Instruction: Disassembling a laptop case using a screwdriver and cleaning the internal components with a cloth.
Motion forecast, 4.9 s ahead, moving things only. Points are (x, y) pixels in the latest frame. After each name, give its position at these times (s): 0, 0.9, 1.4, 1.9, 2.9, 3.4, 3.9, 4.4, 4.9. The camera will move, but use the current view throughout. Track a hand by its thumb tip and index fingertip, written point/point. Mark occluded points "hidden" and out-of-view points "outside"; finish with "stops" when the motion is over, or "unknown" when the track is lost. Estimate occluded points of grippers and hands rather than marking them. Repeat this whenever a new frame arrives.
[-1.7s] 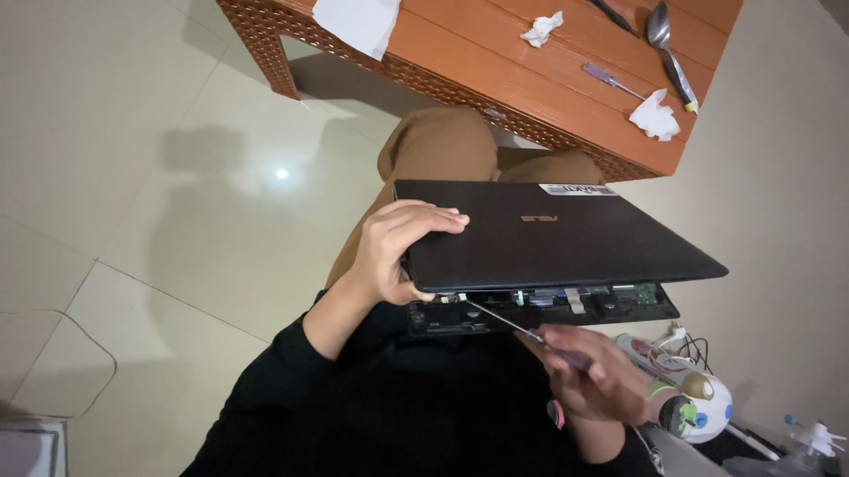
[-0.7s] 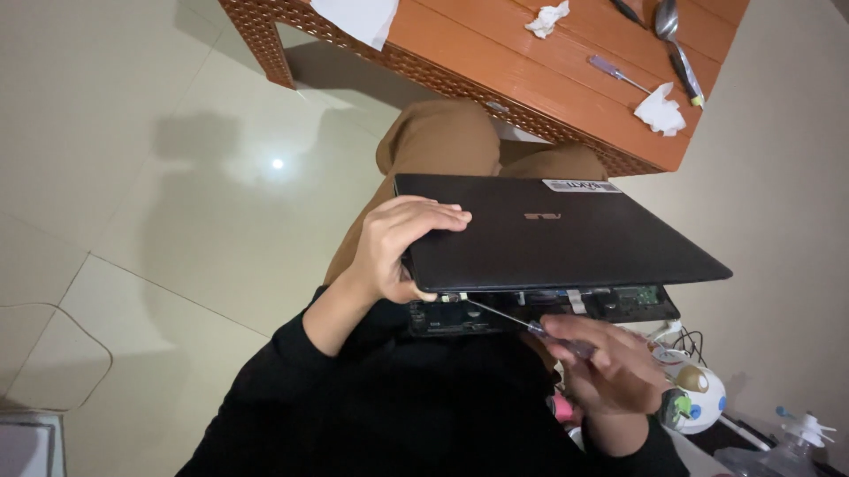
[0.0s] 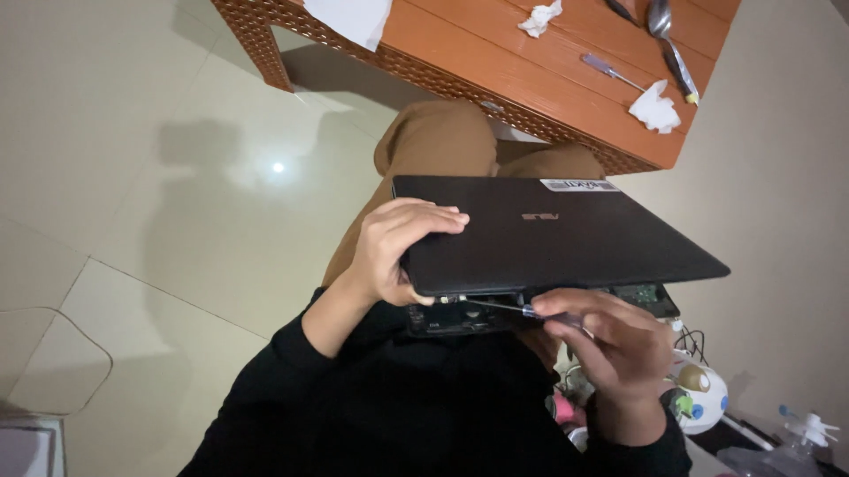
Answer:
black ASUS laptop: (547, 244) (541, 240) (542, 243) (543, 242) (535, 225) (539, 228) (540, 224) (546, 229) (546, 232)
purple-handled screwdriver: (525, 310) (524, 340) (521, 354) (499, 339) (547, 304) (627, 298) (621, 292) (568, 306) (561, 303)
left hand: (449, 305)/(458, 231) (443, 311)/(460, 232) (450, 308)/(459, 231) (448, 309)/(460, 231) (447, 307)/(463, 226) (485, 323)/(472, 231) (496, 335)/(478, 245) stops
right hand: (547, 330)/(600, 359) (556, 382)/(602, 411) (524, 382)/(573, 413) (505, 361)/(532, 387) (557, 324)/(565, 296) (660, 302)/(720, 290) (645, 297)/(684, 288) (591, 329)/(616, 310) (585, 318)/(613, 313)

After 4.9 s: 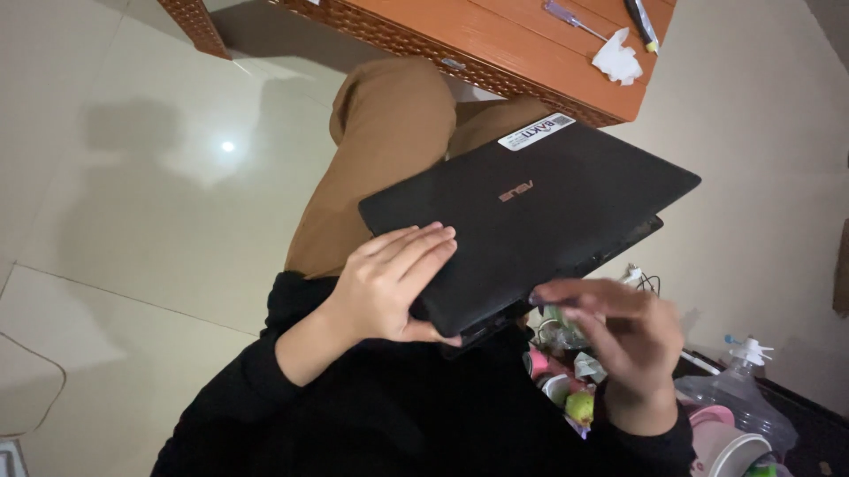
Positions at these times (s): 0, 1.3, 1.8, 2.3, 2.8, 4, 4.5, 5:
black ASUS laptop: (525, 225) (541, 268) (537, 271) (536, 268) (534, 267) (538, 278) stops
purple-handled screwdriver: (541, 301) (542, 311) (527, 323) (518, 328) (517, 330) (508, 346) (514, 343) (517, 351)
left hand: (469, 338)/(450, 242) (450, 372)/(459, 260) (449, 372)/(454, 262) (449, 372)/(451, 263) (442, 377)/(451, 260) (437, 383)/(451, 262) (440, 377)/(452, 262) (441, 373)/(452, 262)
right hand: (565, 316)/(594, 311) (563, 319)/(594, 316) (533, 330)/(569, 314) (513, 325)/(547, 302) (517, 330)/(545, 306) (506, 348)/(528, 338) (530, 363)/(561, 357) (530, 374)/(562, 369)

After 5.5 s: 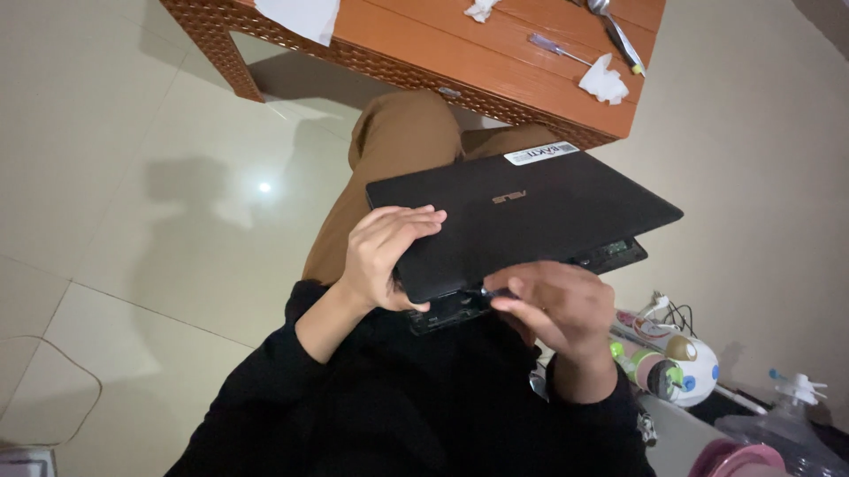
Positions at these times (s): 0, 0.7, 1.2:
right hand: (489, 300)/(497, 284) (510, 302)/(526, 290) (520, 308)/(528, 294)

